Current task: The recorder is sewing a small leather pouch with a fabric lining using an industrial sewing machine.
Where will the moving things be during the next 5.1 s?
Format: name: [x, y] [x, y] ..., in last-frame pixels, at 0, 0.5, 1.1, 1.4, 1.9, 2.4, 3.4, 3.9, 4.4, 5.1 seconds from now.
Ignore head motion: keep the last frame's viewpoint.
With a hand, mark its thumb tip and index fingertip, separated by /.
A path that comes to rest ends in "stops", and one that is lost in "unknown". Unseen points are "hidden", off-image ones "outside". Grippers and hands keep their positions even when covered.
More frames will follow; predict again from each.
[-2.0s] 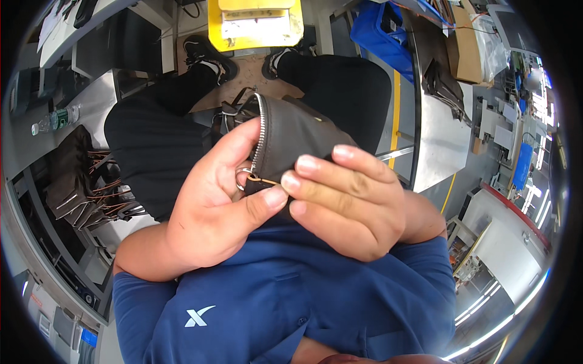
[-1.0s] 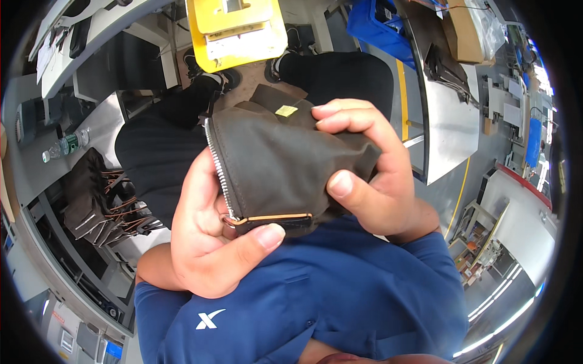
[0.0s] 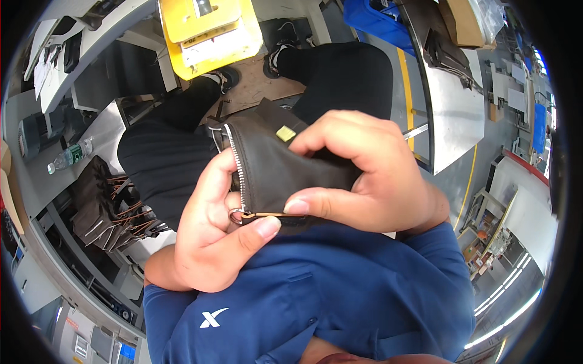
dark brown zippered pouch with plaid lining: [278, 168] [276, 170] [279, 171] [282, 171] [285, 182] [272, 209] [279, 200] [287, 203] [287, 200] [282, 203]
left hand: [270, 223]/[252, 137] [272, 212]/[256, 131] [256, 217]/[245, 126] [275, 218]/[273, 134] [290, 245]/[292, 204] [281, 265]/[285, 240] [303, 246]/[298, 231] [309, 249]/[309, 225] [312, 246]/[311, 227] [301, 239]/[298, 220]
right hand: [300, 203]/[304, 151] [283, 201]/[294, 167] [310, 206]/[298, 153] [271, 207]/[299, 184] [296, 193]/[324, 196] [269, 202]/[305, 212] [271, 244]/[313, 223] [283, 241]/[331, 223] [286, 233]/[333, 216] [280, 237]/[332, 210]

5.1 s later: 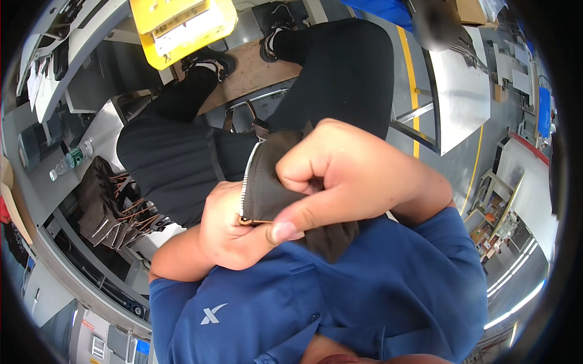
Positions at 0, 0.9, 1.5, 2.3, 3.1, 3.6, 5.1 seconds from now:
dark brown zippered pouch with plaid lining: [278, 191] [285, 214] [264, 171] [271, 167] [267, 168] [263, 167] [251, 137]
left hand: [300, 229]/[297, 208] [286, 256]/[287, 233] [214, 221]/[226, 143] [208, 218]/[237, 119] [212, 215]/[213, 118] [252, 223]/[235, 129] [211, 173]/[199, 85]
right hand: [277, 228]/[332, 196] [257, 209]/[318, 201] [320, 110]/[359, 130] [352, 110]/[374, 136] [363, 112]/[376, 139] [337, 136]/[360, 153] [339, 186]/[371, 182]

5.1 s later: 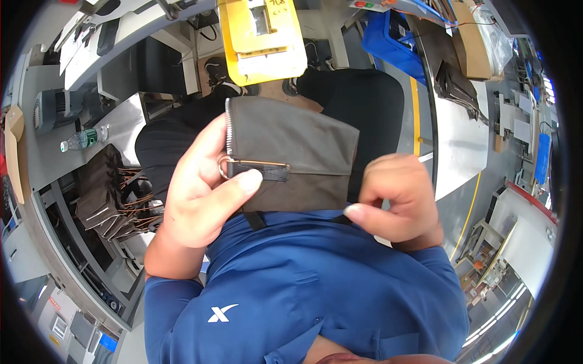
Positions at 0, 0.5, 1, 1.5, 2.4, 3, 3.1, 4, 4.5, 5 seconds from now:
dark brown zippered pouch with plaid lining: [291, 157] [320, 218] [302, 215] [302, 213] [293, 179] [305, 181] [302, 180] [301, 179] [298, 221] [278, 183]
left hand: [257, 178]/[253, 104] [275, 214]/[299, 161] [273, 200]/[273, 122] [276, 200]/[270, 122] [273, 182]/[256, 110] [262, 176]/[240, 105] [262, 176]/[240, 106] [263, 175]/[239, 103] [288, 222]/[287, 134] [266, 235]/[241, 204]
right hand: [350, 208]/[375, 208] [313, 180]/[317, 165] [316, 187]/[328, 181] [320, 178]/[328, 154] [323, 189]/[325, 176] [396, 129]/[402, 131] [373, 147]/[382, 141] [383, 112]/[391, 118] [320, 211]/[316, 175] [329, 206]/[322, 180]

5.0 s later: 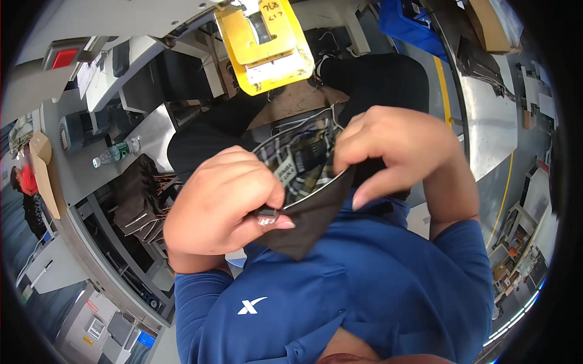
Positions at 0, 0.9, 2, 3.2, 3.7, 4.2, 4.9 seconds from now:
dark brown zippered pouch with plaid lining: [305, 182] [297, 171] [298, 188] [294, 172] [293, 178] stops
left hand: [295, 233]/[269, 205] [257, 168]/[264, 144] [269, 223]/[273, 190] [255, 219]/[243, 186] [262, 233]/[251, 199] [266, 235]/[255, 190] [267, 236]/[253, 192]
right hand: [357, 201]/[349, 175] [300, 247]/[302, 237] [334, 209]/[327, 201] [313, 211]/[325, 206] [310, 215]/[334, 211] [301, 191]/[330, 206] [308, 192]/[334, 208]

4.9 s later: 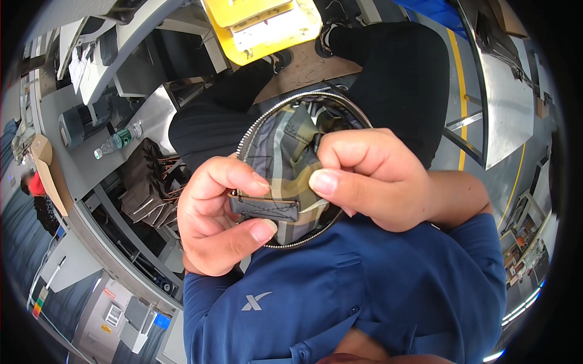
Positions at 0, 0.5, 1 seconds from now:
dark brown zippered pouch with plaid lining: [299, 167] [300, 163] [276, 128]
left hand: [270, 232]/[251, 184] [280, 241]/[257, 184] [263, 174]/[239, 141]
right hand: [316, 182]/[348, 198] [317, 177]/[348, 193] [342, 151]/[340, 137]

